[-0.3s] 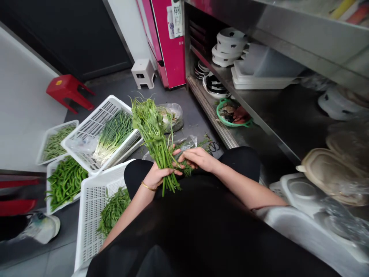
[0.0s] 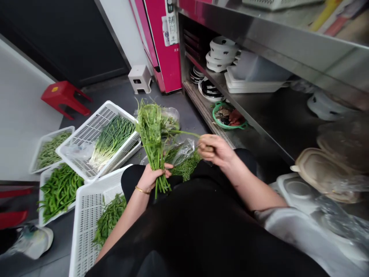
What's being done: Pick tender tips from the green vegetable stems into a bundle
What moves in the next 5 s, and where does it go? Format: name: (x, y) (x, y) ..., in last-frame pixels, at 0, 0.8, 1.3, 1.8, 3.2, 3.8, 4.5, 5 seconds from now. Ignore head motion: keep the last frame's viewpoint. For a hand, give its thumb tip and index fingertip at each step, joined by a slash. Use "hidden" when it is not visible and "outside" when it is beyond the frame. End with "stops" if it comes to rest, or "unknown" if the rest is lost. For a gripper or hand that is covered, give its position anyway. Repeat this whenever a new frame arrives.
single leafy green shoot: (183, 134) (170, 143) (178, 137) (180, 137) (180, 140) (182, 143) hidden hidden
left hand: (166, 173)/(169, 162) (166, 161)/(167, 155) (170, 165)/(169, 159) (172, 166)/(171, 161) (171, 166)/(170, 159) (170, 169)/(169, 163) (167, 179)/(168, 173) (168, 180)/(168, 174)
right hand: (199, 143)/(202, 151) (176, 171)/(183, 173) (175, 163)/(179, 165) (174, 156)/(177, 156) (189, 141)/(185, 137) (193, 135)/(192, 137) (194, 133)/(190, 132) (195, 136)/(193, 136)

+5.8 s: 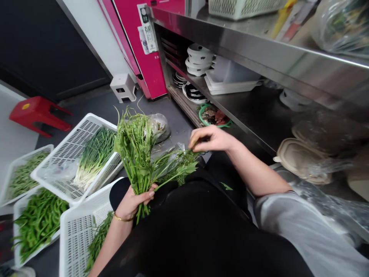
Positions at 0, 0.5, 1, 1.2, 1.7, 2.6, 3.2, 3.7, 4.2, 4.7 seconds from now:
bundle of green vegetable shoots: (138, 160) (112, 168) (117, 165) (125, 165) (124, 164) (134, 166) (137, 163) (134, 167) (135, 167) (135, 164)
left hand: (155, 193)/(156, 186) (126, 191)/(128, 187) (130, 202)/(132, 199) (133, 205)/(137, 201) (131, 205)/(138, 201) (141, 204)/(147, 201) (143, 201)/(149, 198) (140, 203)/(146, 200) (143, 203)/(148, 199) (152, 191)/(152, 182)
right hand: (192, 147)/(186, 146) (190, 143)/(187, 140) (172, 155)/(177, 162) (193, 135)/(200, 142) (186, 156)/(184, 154) (162, 157)/(162, 156) (169, 153)/(168, 153) (198, 166)/(199, 163) (177, 155)/(174, 154) (181, 150)/(180, 151)

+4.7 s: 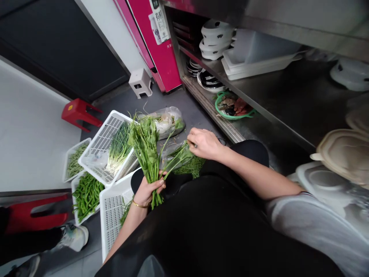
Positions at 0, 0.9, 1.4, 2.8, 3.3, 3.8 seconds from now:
left hand: (163, 182)/(164, 174) (167, 176)/(167, 170) (169, 174)/(169, 171) (166, 171)/(166, 166) (168, 169)/(169, 165) (164, 172)/(166, 168)
right hand: (192, 143)/(191, 145) (167, 163)/(169, 161) (184, 154)/(182, 154) (199, 150)/(202, 151) (167, 160)/(166, 161) (168, 163)/(176, 164)

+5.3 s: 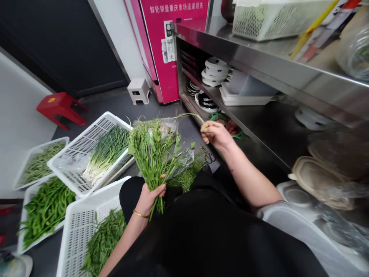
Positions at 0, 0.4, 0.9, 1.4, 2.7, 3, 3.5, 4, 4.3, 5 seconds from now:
bundle of green vegetable shoots: (152, 160) (155, 161) (161, 164) (160, 164) (154, 156) (156, 157) (142, 161) (148, 159) (149, 165) (152, 162)
left hand: (165, 186)/(165, 176) (167, 187)/(167, 178) (167, 192)/(168, 183) (167, 189)/(168, 180) (171, 181)/(168, 172) (169, 181)/(169, 173) (160, 174)/(156, 166) (165, 184)/(164, 177) (165, 187)/(165, 176) (170, 188)/(168, 181)
right hand: (204, 131)/(204, 132) (194, 140)/(191, 139) (194, 161)/(193, 160) (191, 148)/(191, 149) (165, 173)/(172, 176) (166, 175)/(172, 178) (186, 173)/(188, 177) (164, 177)/(166, 174) (165, 178)/(164, 176) (172, 166)/(174, 163)

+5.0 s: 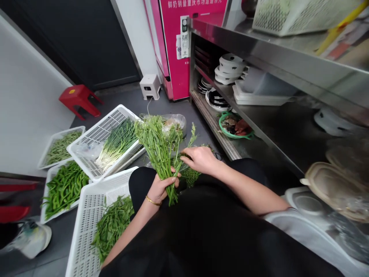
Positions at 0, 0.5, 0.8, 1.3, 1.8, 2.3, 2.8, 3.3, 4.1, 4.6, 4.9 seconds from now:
bundle of green vegetable shoots: (160, 152) (162, 154) (163, 151) (166, 152) (169, 155) (169, 152) (168, 153) (175, 147) (171, 153) stops
left hand: (177, 179)/(174, 172) (174, 173)/(173, 168) (177, 173)/(176, 169) (178, 172)/(177, 167) (179, 171)/(178, 167) (179, 172)/(178, 170) (177, 172)/(177, 171) (183, 173)/(182, 179) (179, 171)/(179, 170) (177, 172)/(178, 166) (178, 173)/(179, 167)
right hand: (179, 157)/(182, 156) (176, 157)/(178, 158) (179, 152)/(178, 147) (183, 152)/(184, 154) (199, 133)/(199, 137) (176, 159)/(177, 160) (176, 173)/(176, 171) (184, 164)/(186, 163) (199, 146)/(199, 147) (269, 153)/(260, 154) (202, 155)/(201, 154)

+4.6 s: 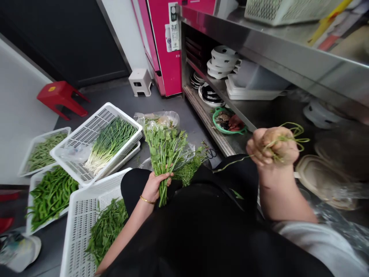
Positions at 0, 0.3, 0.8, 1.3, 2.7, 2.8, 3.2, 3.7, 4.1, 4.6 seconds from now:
bundle of green vegetable shoots: (164, 158) (164, 156) (163, 156) (161, 157) (156, 158) (157, 159) (160, 160) (160, 157) (159, 159) (158, 160)
left hand: (172, 174)/(173, 167) (172, 175)/(173, 168) (172, 175)/(172, 169) (172, 173)/(169, 162) (166, 174)/(165, 164) (165, 175)/(165, 164) (167, 179)/(169, 167) (169, 177)/(171, 167) (166, 178)/(168, 167) (166, 177)/(168, 167)
right hand: (267, 156)/(257, 155) (197, 156)/(195, 154) (182, 143)/(185, 144) (188, 141)/(189, 143) (275, 172)/(268, 176) (238, 180)/(232, 178) (192, 137)/(188, 133) (187, 141)/(189, 145) (199, 152)/(201, 154) (190, 148)/(186, 146)

